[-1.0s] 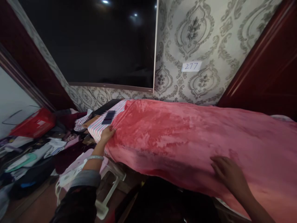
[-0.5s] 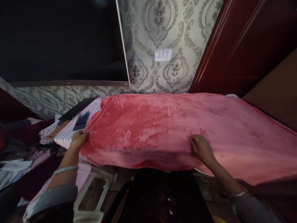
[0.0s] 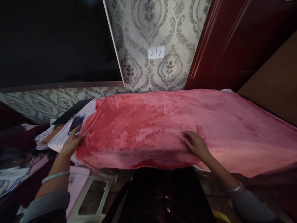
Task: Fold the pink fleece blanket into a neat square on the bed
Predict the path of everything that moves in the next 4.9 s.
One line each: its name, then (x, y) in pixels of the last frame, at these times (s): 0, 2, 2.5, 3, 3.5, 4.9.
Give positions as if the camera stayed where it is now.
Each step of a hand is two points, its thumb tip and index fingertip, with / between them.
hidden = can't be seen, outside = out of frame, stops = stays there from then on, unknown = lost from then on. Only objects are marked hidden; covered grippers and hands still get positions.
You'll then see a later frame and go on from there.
pink fleece blanket: (181, 129) (181, 129) (169, 128) (169, 128) (175, 128) (180, 121)

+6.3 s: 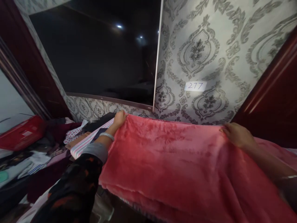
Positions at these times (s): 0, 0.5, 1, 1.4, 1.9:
pink fleece blanket: (204, 167) (195, 157) (193, 160) (195, 165) (210, 171)
left hand: (126, 114)/(125, 114) (132, 118)/(131, 118) (131, 129)/(129, 124) (116, 150)/(117, 147) (113, 155)/(108, 161)
right hand: (221, 128)/(223, 132) (206, 129)/(206, 132) (199, 137)/(196, 135) (201, 204)/(191, 189) (217, 189)/(205, 181)

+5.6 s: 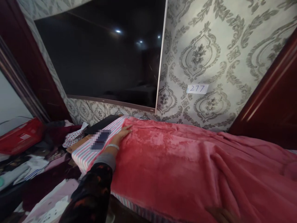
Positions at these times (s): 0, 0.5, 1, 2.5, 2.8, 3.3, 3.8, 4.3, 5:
pink fleece blanket: (204, 170) (200, 173) (191, 161) (209, 164) (206, 164) (184, 164) (179, 164) (181, 165) (198, 175)
left hand: (133, 131)/(133, 127) (128, 122)/(129, 120) (164, 145)/(164, 138) (170, 160)/(175, 150) (172, 158)/(173, 150) (173, 161)/(177, 152) (174, 161)/(177, 152) (174, 162)/(178, 152) (177, 164)/(178, 153)

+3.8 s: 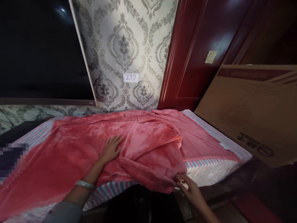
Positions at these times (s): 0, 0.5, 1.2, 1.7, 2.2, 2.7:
pink fleece blanket: (124, 147) (124, 148) (127, 148) (128, 147) (130, 147) (131, 149)
right hand: (177, 181)/(175, 178) (156, 200)/(153, 188) (161, 137)/(159, 139) (161, 126)/(162, 128) (154, 119)/(151, 115) (139, 126)/(140, 127)

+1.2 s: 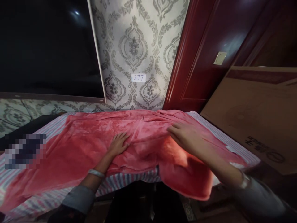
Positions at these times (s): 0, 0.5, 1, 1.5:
right hand: (168, 134)/(166, 136) (167, 124)/(167, 126) (160, 118)/(157, 114) (145, 123)/(146, 125)

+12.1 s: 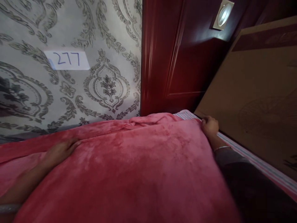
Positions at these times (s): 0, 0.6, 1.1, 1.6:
pink fleece blanket: (111, 170) (114, 184) (118, 178) (111, 179)
right hand: (201, 119)/(199, 118) (162, 120)/(160, 121) (172, 131)/(169, 125) (283, 187)/(267, 171)

